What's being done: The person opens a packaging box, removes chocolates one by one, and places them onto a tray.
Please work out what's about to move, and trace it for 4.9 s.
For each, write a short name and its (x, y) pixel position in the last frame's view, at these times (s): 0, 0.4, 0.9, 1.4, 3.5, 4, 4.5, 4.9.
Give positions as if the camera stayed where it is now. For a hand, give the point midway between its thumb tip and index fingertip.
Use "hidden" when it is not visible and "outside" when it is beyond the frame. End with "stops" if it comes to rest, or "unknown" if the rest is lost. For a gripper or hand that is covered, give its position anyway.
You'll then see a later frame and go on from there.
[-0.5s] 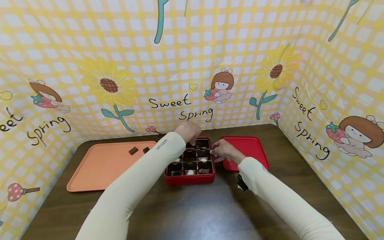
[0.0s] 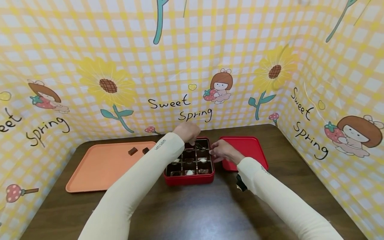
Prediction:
metal tongs: (197, 143) (196, 143) (197, 139) (182, 133) (110, 148) (111, 149) (128, 138) (141, 129)
dark oval chocolate: hidden hidden (203, 145) (190, 137) (118, 151) stops
left hand: (185, 142) (184, 142) (182, 136) (166, 131) (96, 150) (97, 150) unknown

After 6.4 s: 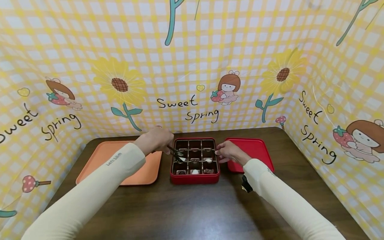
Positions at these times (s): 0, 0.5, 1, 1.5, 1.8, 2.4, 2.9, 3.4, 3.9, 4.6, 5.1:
metal tongs: (175, 152) (176, 154) (177, 153) (178, 152) (177, 151) (169, 142) (155, 143) (145, 149) (143, 154) (144, 154) (151, 144)
white rectangular chocolate: (182, 159) (182, 159) (183, 157) (184, 157) (185, 154) (178, 146) (163, 145) (153, 152) (150, 157) stops
left hand: (162, 151) (163, 151) (163, 150) (163, 149) (162, 150) (154, 143) (140, 144) (129, 150) (129, 153) (130, 153) (138, 146)

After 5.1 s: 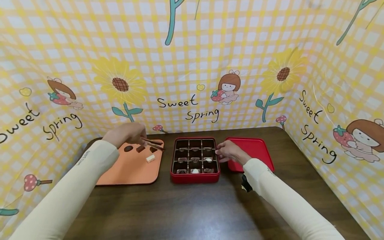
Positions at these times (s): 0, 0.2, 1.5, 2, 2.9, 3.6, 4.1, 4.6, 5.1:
metal tongs: (152, 143) (162, 141) (186, 151) (188, 153) (190, 154) (189, 149) (180, 139) (155, 138) (145, 142)
brown rectangular chocolate: (195, 159) (195, 159) (195, 159) (195, 159) (194, 159) (195, 154) (188, 143) (164, 141) (154, 145)
left hand: (139, 145) (151, 142) (177, 150) (179, 152) (177, 152) (175, 147) (163, 138) (141, 138) (132, 142)

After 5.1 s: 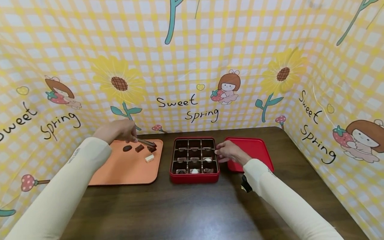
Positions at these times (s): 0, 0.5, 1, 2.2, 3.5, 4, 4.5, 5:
metal tongs: (144, 142) (136, 146) (130, 151) (140, 140) (198, 145) (202, 150) (202, 151) (203, 153)
brown rectangular chocolate: (153, 145) (144, 150) (137, 156) stops
left hand: (131, 142) (122, 147) (117, 150) (125, 141) (183, 146) (186, 149) (191, 149) (192, 151)

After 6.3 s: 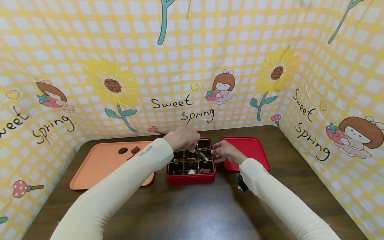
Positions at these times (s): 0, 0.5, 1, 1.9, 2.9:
metal tongs: (199, 153) (198, 150) (199, 153) (200, 153) (170, 140)
white oval chocolate: (205, 159) (205, 159) (205, 159) (205, 159) (178, 146)
left hand: (186, 149) (183, 148) (185, 150) (185, 148) (154, 139)

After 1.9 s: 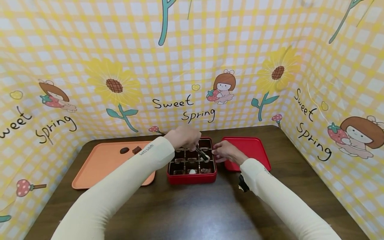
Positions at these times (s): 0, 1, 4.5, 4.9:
metal tongs: (201, 153) (171, 140) (125, 141) (146, 142)
white oval chocolate: (206, 159) (178, 146) (120, 160) (120, 160)
left hand: (186, 148) (155, 138) (111, 144) (133, 143)

